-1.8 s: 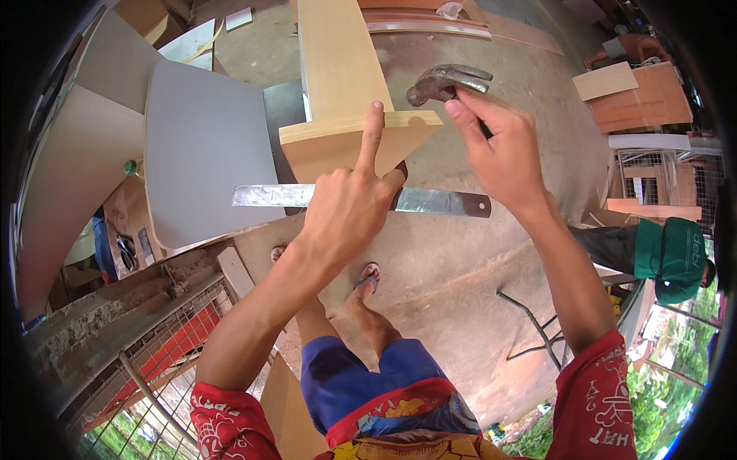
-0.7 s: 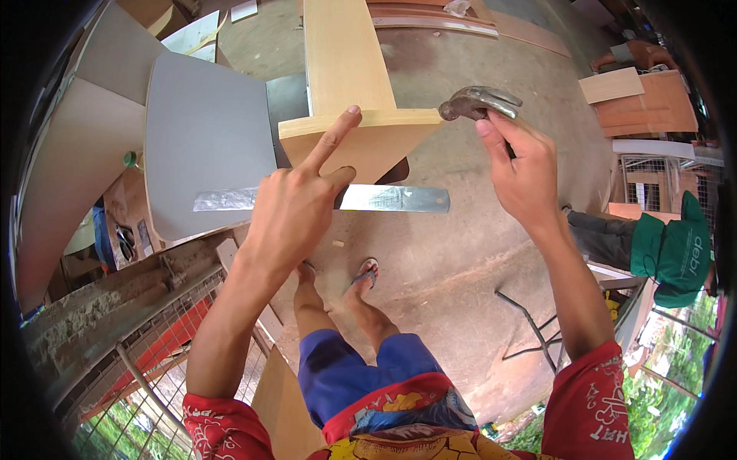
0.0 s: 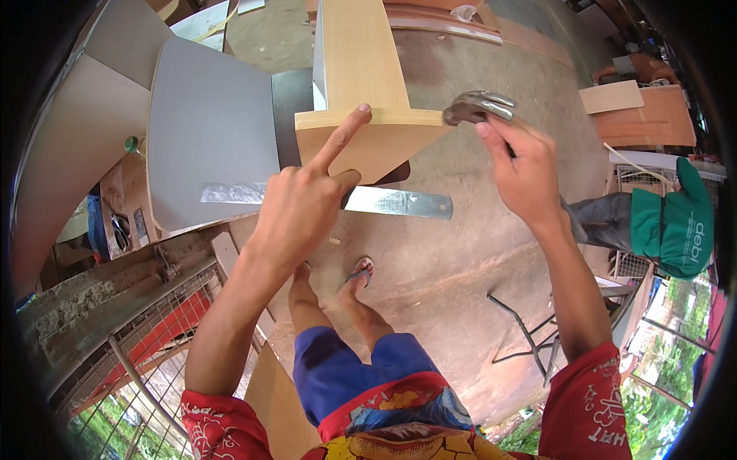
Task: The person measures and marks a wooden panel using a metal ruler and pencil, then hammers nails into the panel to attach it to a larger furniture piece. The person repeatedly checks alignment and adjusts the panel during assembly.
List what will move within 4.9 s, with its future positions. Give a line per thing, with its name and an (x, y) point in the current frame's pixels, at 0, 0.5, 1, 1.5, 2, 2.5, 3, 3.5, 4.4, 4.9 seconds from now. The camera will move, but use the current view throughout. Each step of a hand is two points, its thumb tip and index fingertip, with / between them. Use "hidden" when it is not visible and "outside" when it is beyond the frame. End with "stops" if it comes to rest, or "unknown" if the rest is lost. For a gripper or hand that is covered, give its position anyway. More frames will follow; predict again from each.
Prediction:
claw hammer: (510, 152) (464, 148) (472, 144) (409, 266) (313, 329) (312, 332) (317, 337) (430, 266) (400, 161) (392, 153)
steel ruler: (328, 197) (321, 196) (331, 199) (250, 152) (234, 153) (228, 137) (233, 135) (253, 141) (281, 142) (281, 142)
left hand: (329, 187)/(338, 186) (316, 188)/(350, 167) (310, 191)/(336, 160) (279, 96)/(283, 99) (274, 74)/(271, 88) (282, 69)/(272, 75) (279, 74)/(277, 84) (302, 97)/(298, 95) (321, 133)/(319, 116) (320, 134)/(319, 117)
right hand: (478, 123)/(480, 116) (426, 130)/(426, 125) (434, 123)/(433, 111) (432, 243)/(421, 236) (333, 302)/(324, 298) (328, 304)/(321, 303) (332, 308)/(325, 309) (421, 252)/(419, 240) (363, 126)/(374, 108) (344, 122)/(351, 103)

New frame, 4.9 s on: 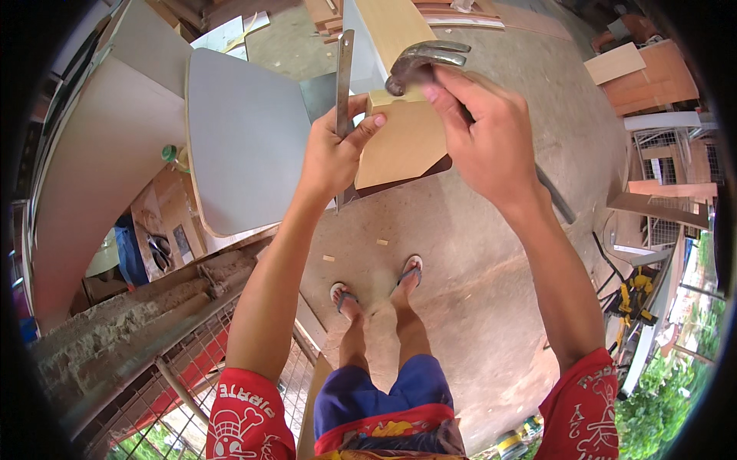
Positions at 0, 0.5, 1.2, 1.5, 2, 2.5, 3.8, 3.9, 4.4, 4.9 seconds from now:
claw hammer: (472, 117) (459, 111) (460, 105) (484, 124) (557, 134) (543, 136) (508, 194) (507, 184) (510, 140) (531, 108)
steel ruler: (342, 129) (340, 130) (325, 138) (333, 141) (335, 137) (325, 125) (429, 102) (427, 107) (420, 143) (343, 377)
left hand: (384, 115)/(375, 102) (385, 116)/(377, 105) (359, 124)/(356, 120) (342, 103)/(349, 116) (373, 101)/(364, 116) (381, 111)/(358, 117) (453, 114)/(436, 113) (449, 121)/(432, 112) (456, 146)/(442, 149) (364, 368)/(349, 348)
right hand: (424, 91)/(425, 75) (407, 93)/(408, 83) (406, 95)/(402, 90) (431, 107)/(422, 85) (523, 100)/(519, 98) (503, 105)/(496, 94) (506, 148)/(498, 157) (507, 132)/(497, 142) (507, 126)/(502, 115) (504, 117)/(498, 106)

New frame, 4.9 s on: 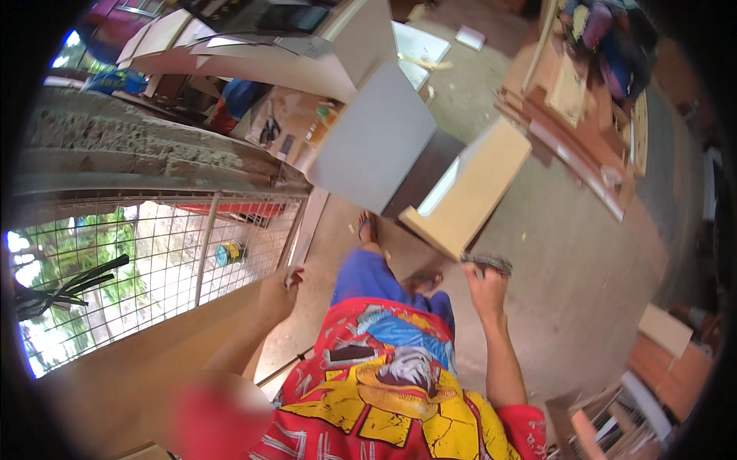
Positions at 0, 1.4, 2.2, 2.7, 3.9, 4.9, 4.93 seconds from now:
claw hammer: (488, 278) (270, 20) (219, 28) stops
steel ruler: (288, 277) (234, 275) (387, 154) (459, 250) (442, 292) (419, 243) (414, 241)
left hand: (297, 283)/(302, 271) (248, 273)/(248, 267) (336, 138)/(344, 132) (332, 200)/(337, 194) (400, 241)/(400, 240) (325, 212)/(330, 208) (325, 212)/(329, 209)
right hand: (465, 267)/(473, 259) (263, 3)/outside (386, 207)/(391, 209) (443, 288)/(447, 287) (418, 323)/(422, 320) (424, 291)/(434, 274) (420, 290)/(431, 273)

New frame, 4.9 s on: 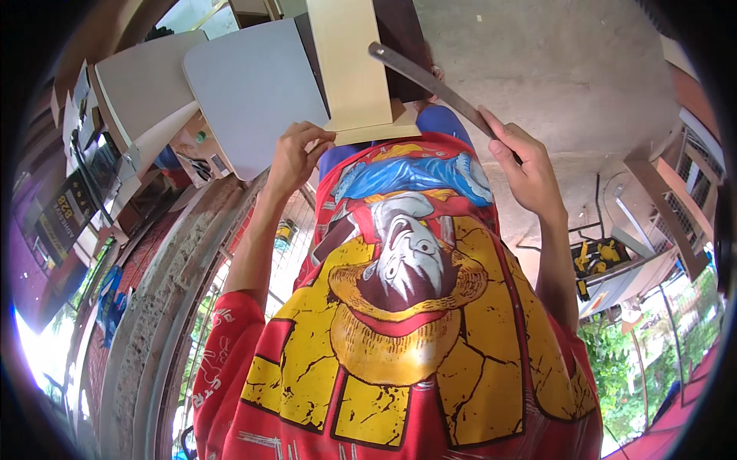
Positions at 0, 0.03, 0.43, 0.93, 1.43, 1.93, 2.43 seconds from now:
steel ruler: (443, 92) (436, 94) (404, 134) (395, 149) (387, 151) stops
left hand: (330, 142)/(331, 134) (331, 142)/(330, 135) (340, 137)/(337, 125) (340, 154)/(343, 137) (336, 151)/(344, 141) (334, 148)/(344, 144) (333, 144)/(343, 140)
right hand: (491, 136)/(484, 110) (487, 138)/(480, 112) (440, 147)/(437, 136) (427, 158)/(417, 143) (400, 159)/(391, 144) (403, 161)/(392, 152) (400, 149)/(389, 149)

